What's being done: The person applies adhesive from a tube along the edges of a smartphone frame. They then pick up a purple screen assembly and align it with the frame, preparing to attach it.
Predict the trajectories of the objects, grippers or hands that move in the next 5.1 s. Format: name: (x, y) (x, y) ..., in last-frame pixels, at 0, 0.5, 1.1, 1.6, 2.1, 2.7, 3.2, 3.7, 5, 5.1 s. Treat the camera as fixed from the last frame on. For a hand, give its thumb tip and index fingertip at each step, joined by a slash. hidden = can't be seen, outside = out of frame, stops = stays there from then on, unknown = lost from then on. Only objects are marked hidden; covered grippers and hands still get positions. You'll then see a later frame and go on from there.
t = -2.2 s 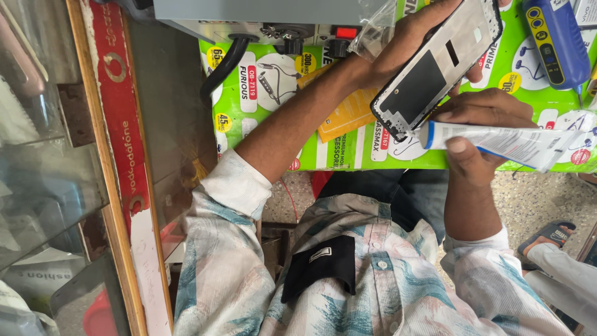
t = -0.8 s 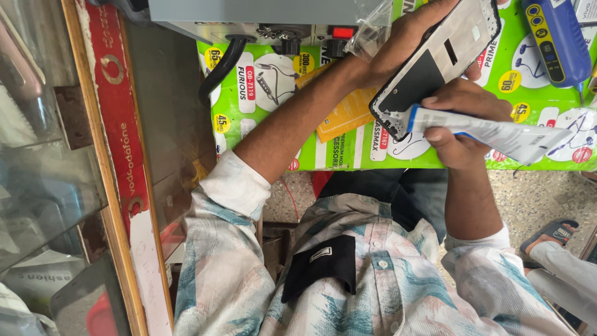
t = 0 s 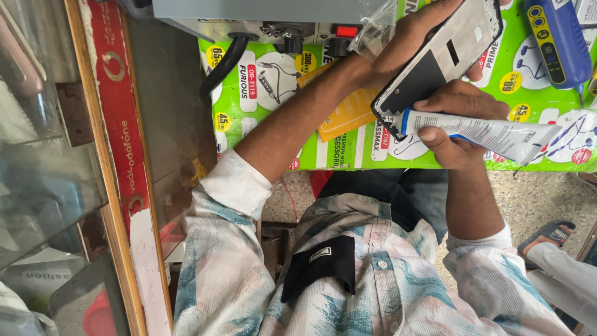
smartphone frame, silver with black edge: (437, 64) (438, 64) (438, 65) (430, 75) (428, 75) (420, 88) (419, 101) (418, 113) (383, 126) (383, 126)
blue and white T-7000 adhesive tube: (480, 132) (490, 131) (548, 120) (568, 153) (589, 126) outside outside stops
left hand: outside/(481, 44) outside/(468, 41) outside/(482, 41) (458, 18)/(482, 63) (460, 15)/(497, 42) (470, 38)/(495, 66) (481, 60)/(483, 103) (472, 49)/(497, 86) (384, 214)/(421, 195) (389, 206)/(436, 189)
right hand: (421, 130)/(426, 101) (484, 136)/(452, 103) (571, 138)/(539, 90) (573, 148)/(556, 129) (583, 116)/(550, 97) outside (467, 149)/(529, 69) (469, 149)/(525, 106) (487, 191)/(509, 187) (491, 205)/(504, 211)

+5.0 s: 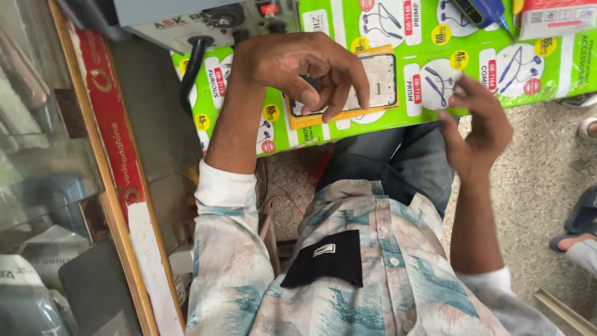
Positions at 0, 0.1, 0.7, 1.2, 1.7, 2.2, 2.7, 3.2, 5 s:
white LYF cardboard box: hidden hidden hidden hidden (401, 133) (490, 174) (527, 186) (555, 185) hidden
red and white LCD box: hidden hidden hidden hidden hidden hidden hidden (312, 155) outside
left hand: (311, 108)/(355, 103) (309, 95)/(363, 92) (323, 50)/(362, 34) (331, 74)/(369, 57) (328, 155)/(329, 147) (346, 120)/(342, 114) (344, 132)/(343, 115) (303, 156)/(313, 144) unknown
right hand: (440, 114)/(455, 102) (455, 133)/(467, 135) (359, 122)/(365, 94) (385, 101)/(394, 79) (432, 113)/(435, 95) (528, 215)/(514, 188) (560, 235)/(554, 202) outside/(577, 177) outside

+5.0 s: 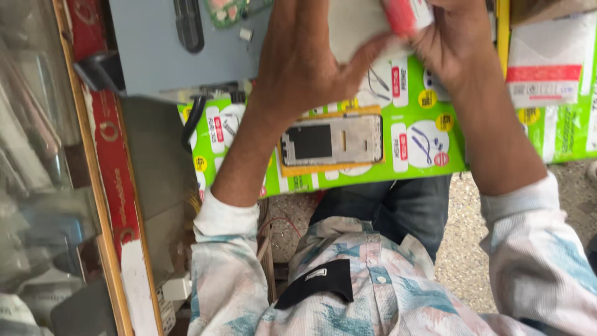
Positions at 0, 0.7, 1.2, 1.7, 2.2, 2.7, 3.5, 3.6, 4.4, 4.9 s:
red and white LCD box: (408, 14) outside (210, 36) outside (360, 1) stops
purple-backed screen assembly: hidden (408, 29) (454, 22) (513, 13) (402, 1) (355, 36) (354, 55) (354, 54) (350, 40) (352, 45)
right hand: outside (420, 12)/(404, 14) unknown

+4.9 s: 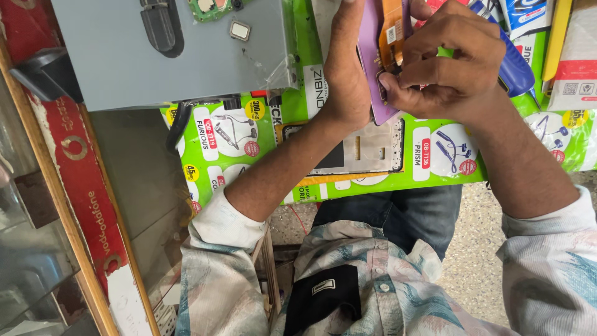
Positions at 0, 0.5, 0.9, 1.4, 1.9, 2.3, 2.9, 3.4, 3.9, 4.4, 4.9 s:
left hand: (346, 3)/(407, 16) (349, 11)/(402, 11) (345, 13)/(396, 15) (345, 10)/(394, 4) (344, 12)/(396, 18) (342, 14)/(389, 11) (344, 1)/(404, 14) (353, 5)/(409, 29) (357, 12)/(416, 33) (362, 11)/(409, 33) (373, 19)/(409, 26)
right hand: (385, 77)/(405, 77) (386, 93)/(405, 71) (385, 85)/(399, 71) (383, 75)/(402, 67) (381, 81)/(399, 74) (377, 78)/(401, 76) (381, 107)/(386, 65) (383, 93)/(383, 82) (384, 91)/(390, 65) (388, 90)/(383, 80) (385, 91)/(384, 79)

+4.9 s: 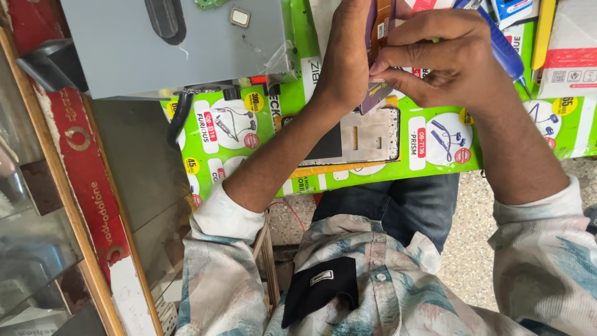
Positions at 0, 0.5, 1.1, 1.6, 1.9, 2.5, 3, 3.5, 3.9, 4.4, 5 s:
purple-backed screen assembly: (380, 35) (376, 34) (380, 37) (375, 34) (375, 32) (382, 28) (383, 34) (381, 35) (374, 30) (313, 34) (342, 127)
left hand: (368, 5)/(403, 12) (365, 5)/(391, 17) (367, 5)/(402, 7) (368, 13)/(390, 3) (359, 0)/(386, 0) outside/(395, 3) outside/(404, 15) outside/(398, 16) outside/(414, 12) (324, 60)/(338, 15) (369, 164)/(364, 41)
right hand: (381, 76)/(380, 63) (380, 72)/(370, 63) (380, 79)/(379, 65) (376, 77)/(377, 48) (377, 72)/(371, 63) (377, 73)/(381, 59) (371, 77)/(384, 56) (372, 79)/(388, 54) (414, 37)/(432, 24) (368, 72)/(393, 6) (382, 71)/(393, 50)

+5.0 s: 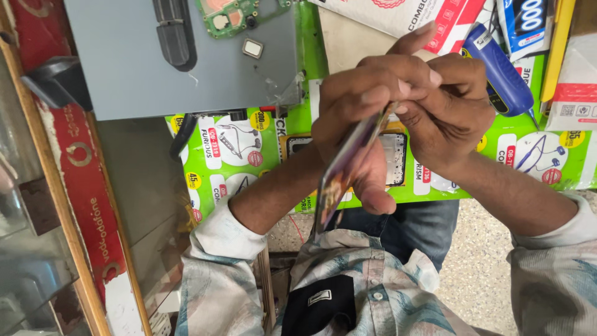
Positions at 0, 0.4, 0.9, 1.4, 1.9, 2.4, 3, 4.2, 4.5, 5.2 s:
purple-backed screen assembly: (350, 166) (364, 191) (376, 187) (382, 198) (382, 197) (382, 198) (383, 202) (379, 193) (379, 196) (356, 178)
left hand: (379, 213)/(381, 99) (391, 234)/(409, 143) (400, 225)/(417, 144) (401, 228)/(426, 167) (401, 229)/(424, 165) (405, 227)/(419, 167) (402, 232)/(421, 172) (399, 231)/(418, 160) (399, 233)/(422, 159) (383, 215)/(385, 126)
right hand: (391, 105)/(403, 86) (396, 107)/(407, 89) (413, 113)/(493, 93) (420, 123)/(485, 74) (424, 120)/(499, 78) (416, 115)/(513, 115) (416, 131)/(493, 95) (416, 124)/(512, 122) (412, 119)/(517, 125) (402, 117)/(460, 98)

